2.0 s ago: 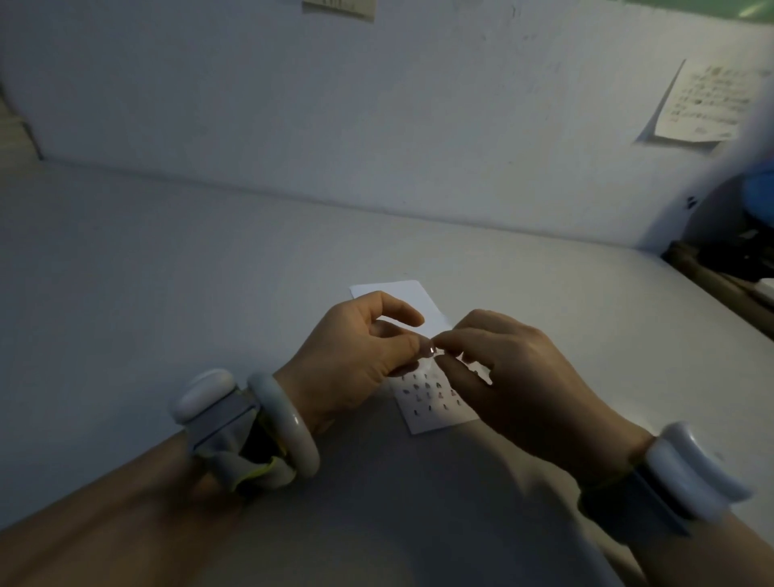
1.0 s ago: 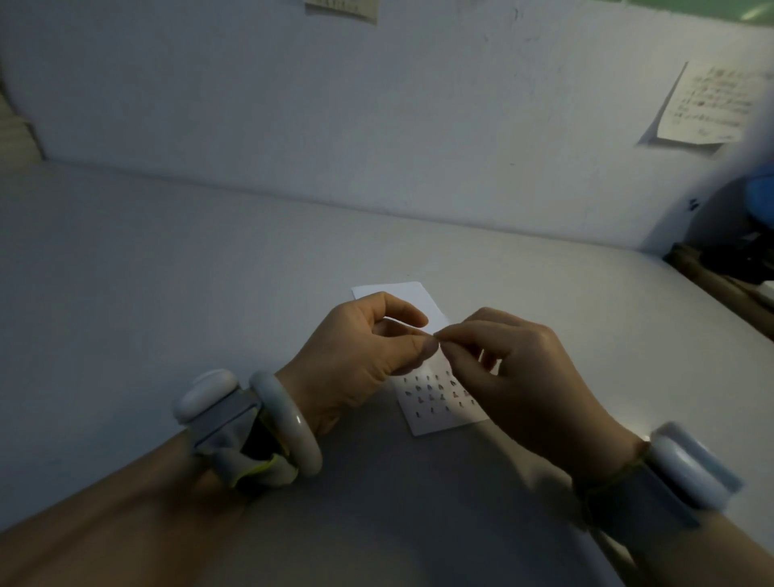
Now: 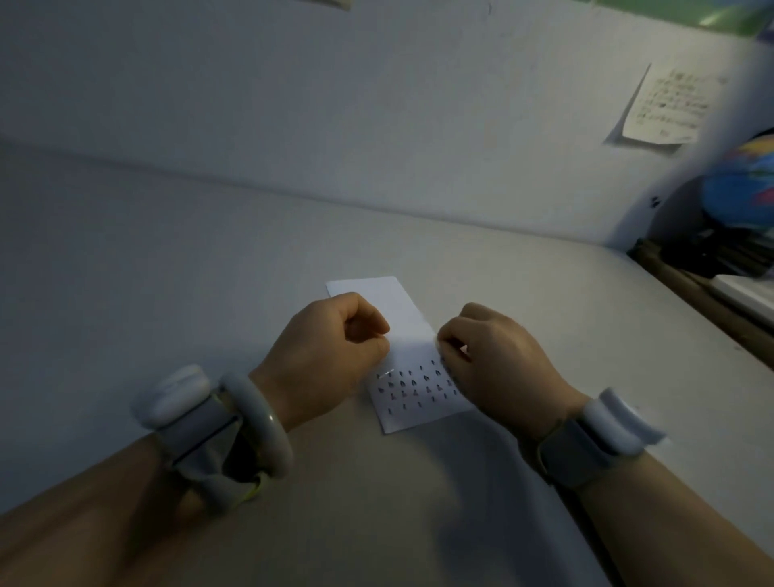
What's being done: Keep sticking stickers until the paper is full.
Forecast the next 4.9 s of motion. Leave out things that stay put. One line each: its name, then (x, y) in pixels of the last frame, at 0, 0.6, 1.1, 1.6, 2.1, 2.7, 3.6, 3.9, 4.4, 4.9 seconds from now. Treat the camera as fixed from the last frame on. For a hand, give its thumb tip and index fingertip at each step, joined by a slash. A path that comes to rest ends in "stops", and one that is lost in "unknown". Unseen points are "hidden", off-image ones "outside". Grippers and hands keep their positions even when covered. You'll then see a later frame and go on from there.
clear sticker backing film: hidden hidden hidden (404, 336) (407, 335) (408, 339) (393, 342) stops
left hand: (392, 335)/(394, 323) (385, 338)/(389, 332) (393, 333)/(392, 320) (411, 325)/(404, 309) (419, 330)/(408, 306) (412, 327)/(408, 309) (383, 336)/(386, 322) stops
right hand: (446, 334)/(445, 351) (440, 371)/(422, 354) (456, 340)/(443, 343) (407, 332)/(403, 336) (407, 330)/(400, 330) (415, 331)/(415, 342) (441, 347)/(439, 364) (438, 348)/(437, 369) (429, 347)/(439, 351) (424, 345)/(446, 353)

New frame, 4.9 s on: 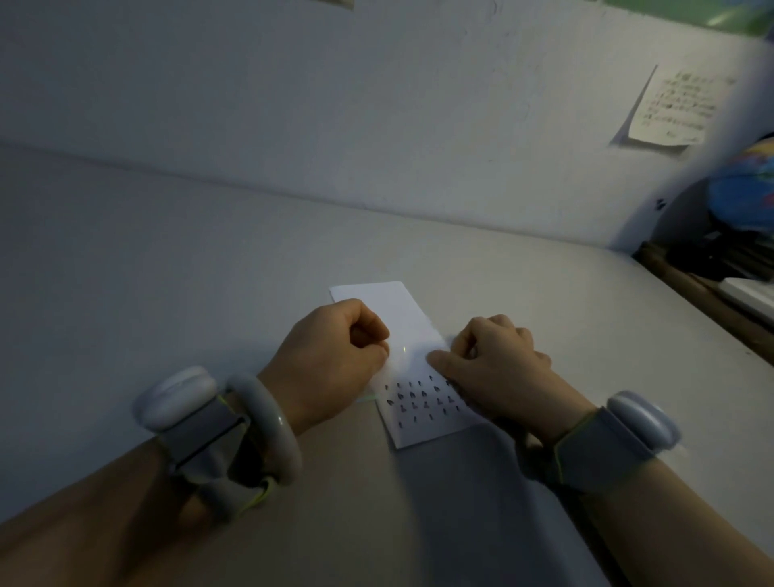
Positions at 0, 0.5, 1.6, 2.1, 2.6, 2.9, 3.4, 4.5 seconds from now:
clear sticker backing film: (395, 351) hidden (412, 333) (413, 335) (415, 338) (414, 340) hidden (390, 343)
left hand: (389, 339)/(391, 329) (392, 337)/(391, 325) (418, 331)/(413, 310) (416, 332)/(414, 314) (418, 329)/(412, 315) (416, 331)/(410, 315) (386, 321)/(386, 311) (376, 338)/(374, 321)
right hand: (431, 350)/(452, 358) (446, 341)/(446, 345) (413, 332)/(410, 324) (408, 332)/(408, 324) (406, 335)/(414, 344) (415, 331)/(418, 347) (442, 335)/(438, 347) (427, 350)/(431, 361)

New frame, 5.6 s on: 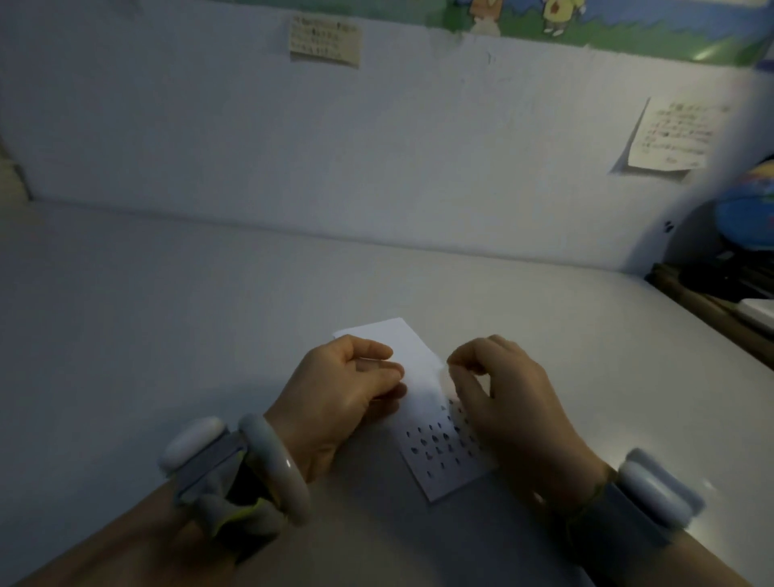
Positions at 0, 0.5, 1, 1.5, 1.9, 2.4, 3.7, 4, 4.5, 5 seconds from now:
clear sticker backing film: hidden (413, 377) (420, 377) (422, 381) hidden hidden (399, 376) (400, 376) (400, 376) (399, 369)
left hand: (402, 367)/(402, 350) (411, 365)/(412, 341) (426, 370)/(423, 345) (429, 375)/(424, 348) (419, 364)/(417, 348) (389, 351)/(408, 349) (415, 409)/(395, 336) (416, 408)/(394, 335) (415, 408)/(395, 335) (404, 370)/(413, 338)
right hand: (451, 364)/(444, 369) (415, 370)/(411, 365) (419, 368)/(415, 372) (429, 371)/(423, 384) (425, 369)/(422, 382) (444, 371)/(437, 388) (426, 408)/(434, 413) (428, 399)/(427, 402) (428, 396)/(459, 398) (445, 366)/(443, 380)

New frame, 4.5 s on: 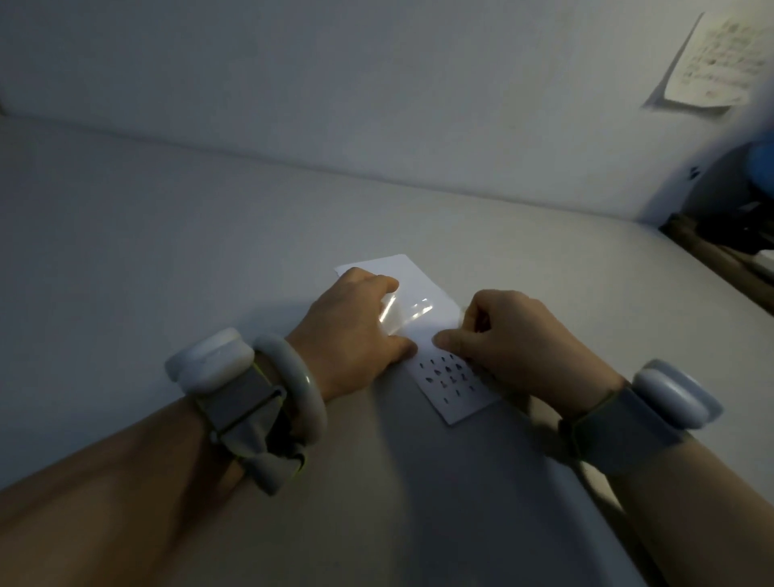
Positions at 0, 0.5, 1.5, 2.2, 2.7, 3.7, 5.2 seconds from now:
clear sticker backing film: (405, 309) (406, 300) (435, 305) (432, 309) (423, 310) (408, 313) hidden
left hand: (420, 340)/(401, 267) (412, 300)/(421, 269) (437, 296)/(445, 271) (433, 295)/(437, 275) (417, 293)/(420, 275) (404, 300)/(405, 279) (406, 298)/(403, 265)
right hand: (434, 330)/(464, 333) (455, 298)/(451, 312) (434, 297)/(427, 293) (440, 300)/(436, 314) (452, 308)/(449, 324) (453, 324)/(454, 341) (462, 296)/(457, 308)

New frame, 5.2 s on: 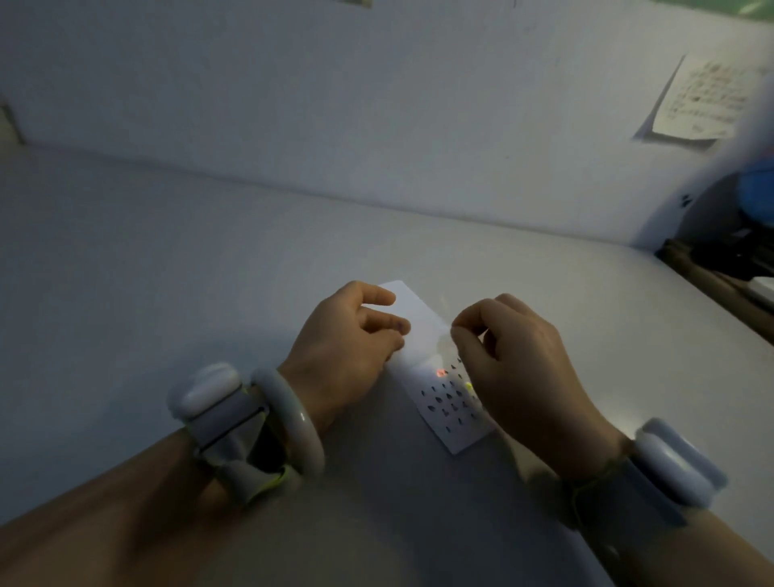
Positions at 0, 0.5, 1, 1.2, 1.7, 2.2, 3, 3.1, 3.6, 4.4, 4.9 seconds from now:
clear sticker backing film: hidden (427, 336) (431, 335) (431, 335) (412, 331) (395, 328) (397, 337) (396, 338) (398, 331) (418, 311) (422, 321)
left hand: (405, 326)/(403, 294) (434, 331)/(426, 298) (439, 333)/(435, 310) (438, 333)/(433, 309) (424, 321)/(420, 301) (384, 313)/(381, 297) (381, 318)/(377, 302) (382, 320)/(377, 302) (387, 313)/(380, 294) (422, 319)/(416, 288) (425, 322)/(426, 289)
right hand: (460, 324)/(455, 336) (424, 330)/(420, 316) (429, 330)/(427, 336) (431, 330)/(432, 342) (438, 327)/(434, 340) (437, 358)/(441, 375) (432, 366)/(455, 376) (434, 364)/(451, 369) (431, 359)/(446, 364) (426, 315)/(415, 300) (422, 319)/(418, 324)

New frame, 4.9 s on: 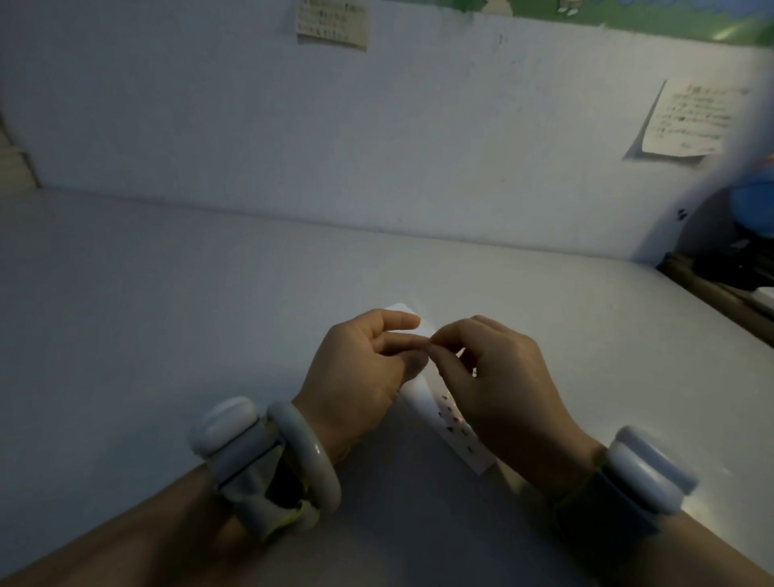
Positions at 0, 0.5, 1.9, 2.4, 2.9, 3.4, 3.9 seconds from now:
clear sticker backing film: (427, 346) (427, 350) (405, 345) (390, 354) (399, 363) (408, 366) (406, 368)
left hand: (430, 347)/(429, 314) (430, 348)/(431, 321) (397, 331)/(394, 313) (385, 346)/(386, 327) (388, 351)/(389, 331) (383, 349)/(385, 335) (382, 348)/(386, 334)
right hand: (427, 344)/(423, 349) (427, 346)/(423, 349) (450, 360)/(447, 372) (444, 391)/(444, 411) (433, 385)/(432, 398) (439, 383)/(445, 384) (441, 379)/(449, 380)

